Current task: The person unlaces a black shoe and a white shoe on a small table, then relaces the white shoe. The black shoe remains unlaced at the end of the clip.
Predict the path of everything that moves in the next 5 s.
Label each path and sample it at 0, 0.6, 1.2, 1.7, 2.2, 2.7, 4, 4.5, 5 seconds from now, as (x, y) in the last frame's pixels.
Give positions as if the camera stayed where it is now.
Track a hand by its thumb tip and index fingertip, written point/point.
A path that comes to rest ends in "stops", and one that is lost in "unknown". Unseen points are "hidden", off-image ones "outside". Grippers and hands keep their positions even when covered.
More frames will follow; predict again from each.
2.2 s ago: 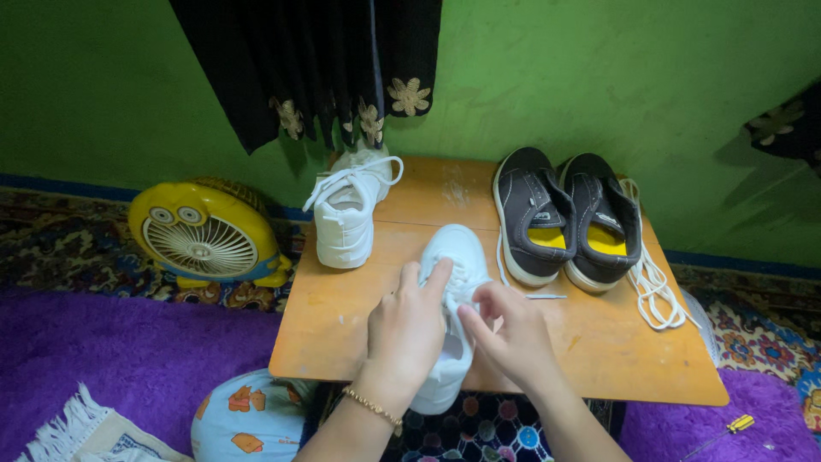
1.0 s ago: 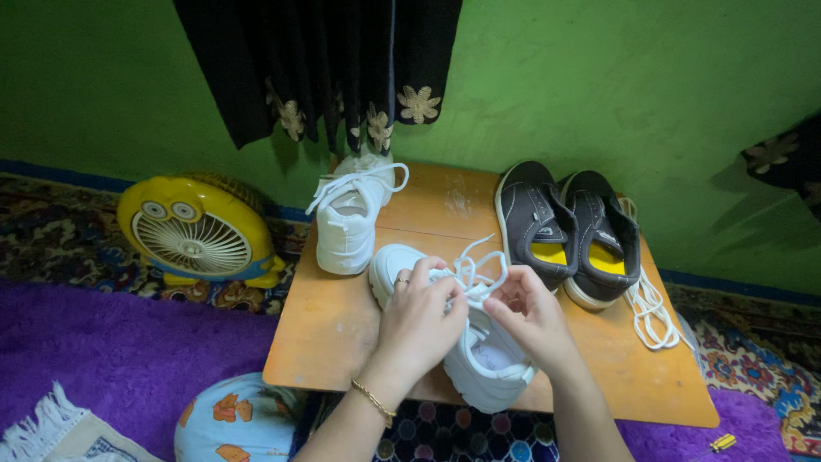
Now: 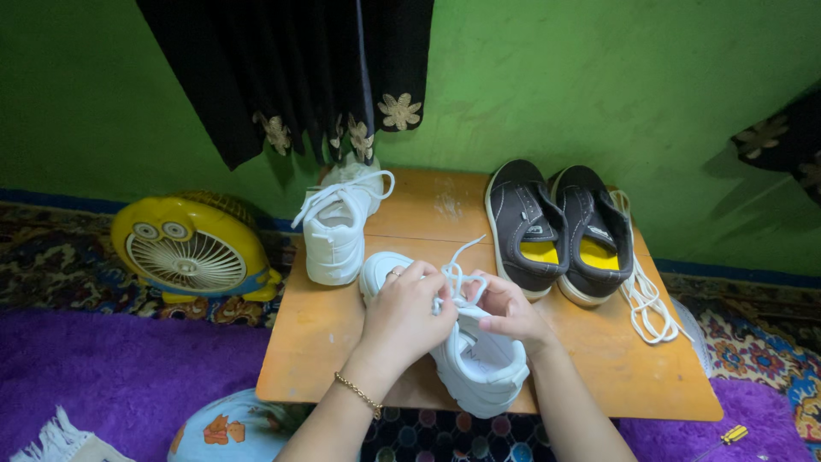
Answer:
white sneaker's shoelace: (454, 285) (442, 290) (447, 290) (456, 289) (442, 291) (427, 299) (422, 299) (403, 296) (438, 301)
left hand: (447, 299)/(442, 298) (414, 284)/(429, 285) (434, 286)/(429, 277) (450, 294)/(440, 297) (423, 273)/(422, 282) (352, 264)/(369, 266) (394, 245)/(388, 242) (361, 235)/(360, 233) (411, 305)/(441, 284)
right hand: (481, 327)/(472, 301) (482, 328)/(473, 304) (484, 326)/(475, 305) (482, 327)/(474, 305) (482, 326)/(470, 302) (480, 324)/(473, 306) (482, 326)/(473, 306) (486, 326)/(478, 304) (486, 432)/(490, 378)

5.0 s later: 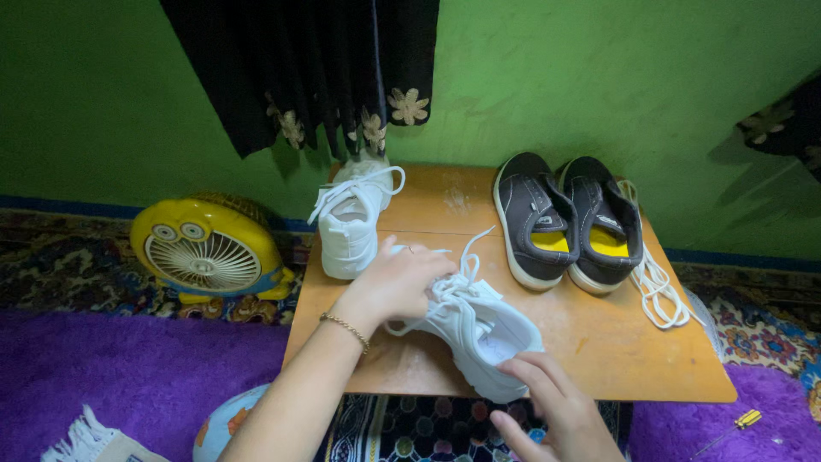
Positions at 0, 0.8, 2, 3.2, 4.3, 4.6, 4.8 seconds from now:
white sneaker's shoelace: (449, 290) (483, 321) (473, 275) (459, 284) (462, 285) stops
left hand: (423, 294)/(452, 274) (471, 359)/(449, 323) (455, 295)/(453, 284) (453, 293)/(443, 289) (452, 292)/(449, 289) (447, 303)/(443, 297) (463, 298)/(453, 287)
right hand: (500, 415)/(503, 363) (513, 325)/(516, 300) (565, 259)/(558, 259) (469, 272)/(455, 247) (476, 261)/(458, 246) (498, 252)/(459, 242) (505, 248)/(463, 236)

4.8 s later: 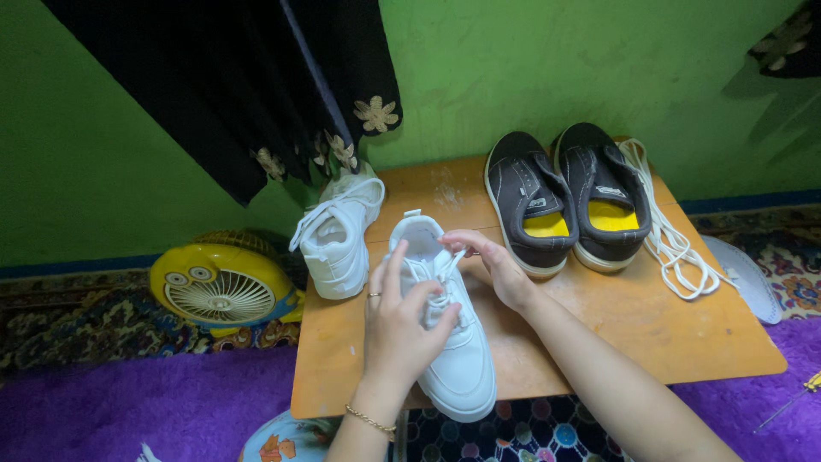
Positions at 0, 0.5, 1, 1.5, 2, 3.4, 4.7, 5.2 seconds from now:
white sneaker: (446, 322) (444, 320) (447, 319) (443, 319) (442, 321) (442, 317) (430, 327) (434, 320)
white sneaker's shoelace: (439, 290) (433, 297) (437, 291) (435, 291) (428, 303) (432, 297) (422, 304) (416, 301)
left hand: (448, 308)/(437, 298) (423, 331)/(421, 325) (450, 313)/(438, 298) (436, 311)/(429, 307) (417, 379)/(414, 374) (449, 373)/(447, 367) (442, 232)/(446, 219) (417, 239)/(424, 250)
right hand: (488, 246)/(446, 240) (489, 245)/(445, 242) (488, 245)/(447, 242) (487, 245)/(444, 245) (487, 247)/(447, 246) (485, 244)/(448, 242) (443, 322)/(437, 294) (431, 310)/(437, 299)

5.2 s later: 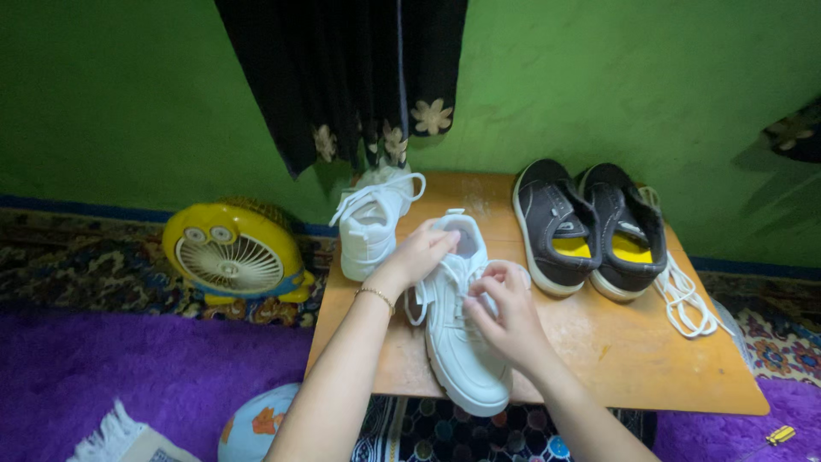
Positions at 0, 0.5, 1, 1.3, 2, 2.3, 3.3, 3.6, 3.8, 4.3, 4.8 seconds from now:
white sneaker's shoelace: (462, 290) (468, 295) (469, 295) (462, 298) (478, 295) (473, 293) (468, 295) (474, 295) (479, 294) (465, 290) (464, 291)
left hand: (455, 237)/(456, 250) (447, 220)/(443, 253) (444, 222)/(442, 249) (444, 220)/(441, 252) (445, 222)/(442, 251) (444, 221)/(441, 248) (445, 219)/(443, 248) (447, 219)/(444, 248) (459, 228)/(455, 248) (426, 275)/(427, 269) (427, 279)/(427, 275)
right hand: (467, 304)/(474, 294) (491, 319)/(493, 314) (491, 305)/(493, 289) (465, 298)/(472, 292) (528, 320)/(528, 320) (515, 296)/(513, 271) (484, 313)/(487, 311) (506, 323)/(504, 325) (517, 312)/(513, 319) (477, 323)/(479, 323) (476, 319)/(477, 317)

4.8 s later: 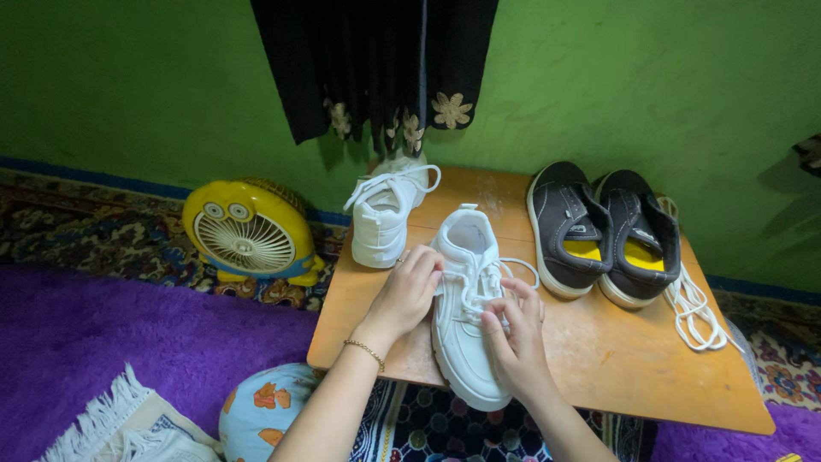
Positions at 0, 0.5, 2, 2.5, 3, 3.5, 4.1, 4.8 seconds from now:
white sneaker's shoelace: (475, 287) (481, 277) (482, 287) (490, 292) (472, 285) (481, 289) (501, 293) (483, 290)
left hand: (438, 272)/(439, 268) (439, 207)/(449, 187) (454, 233)/(458, 233) (456, 232)/(457, 236) (454, 232)/(457, 234) (454, 233)/(457, 236) (453, 233)/(456, 232) (470, 279)/(474, 264)
right hand: (485, 316)/(485, 314) (494, 314)/(496, 314) (507, 325)/(510, 320) (534, 330)/(538, 321) (472, 295)/(481, 290) (501, 323)/(507, 319) (571, 310)/(575, 307) (495, 310)/(497, 292)

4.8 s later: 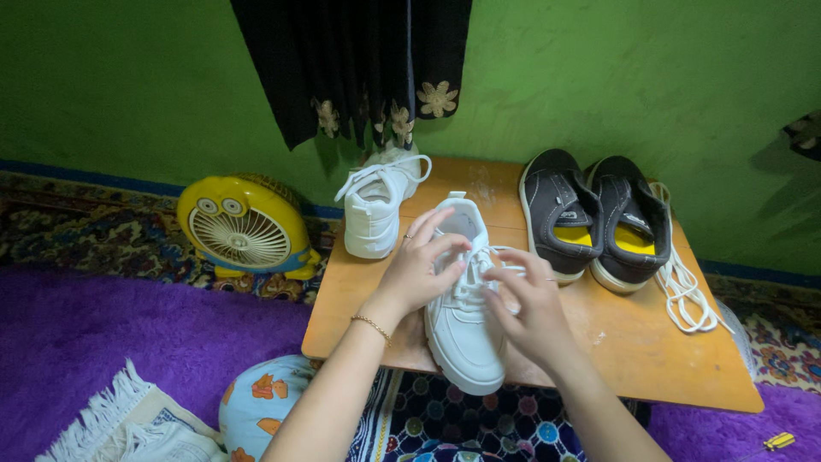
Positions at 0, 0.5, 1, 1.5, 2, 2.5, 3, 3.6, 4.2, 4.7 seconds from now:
left hand: (461, 266)/(464, 252) (462, 268)/(450, 253) stops
right hand: (485, 297)/(487, 279) (470, 301)/(474, 292) (464, 291)/(474, 284) (487, 313)/(491, 315) (463, 300)/(470, 287) (484, 326)/(496, 321) (461, 298)/(470, 288) (494, 360)/(496, 354) (459, 304)/(476, 296) (493, 332)/(498, 327)

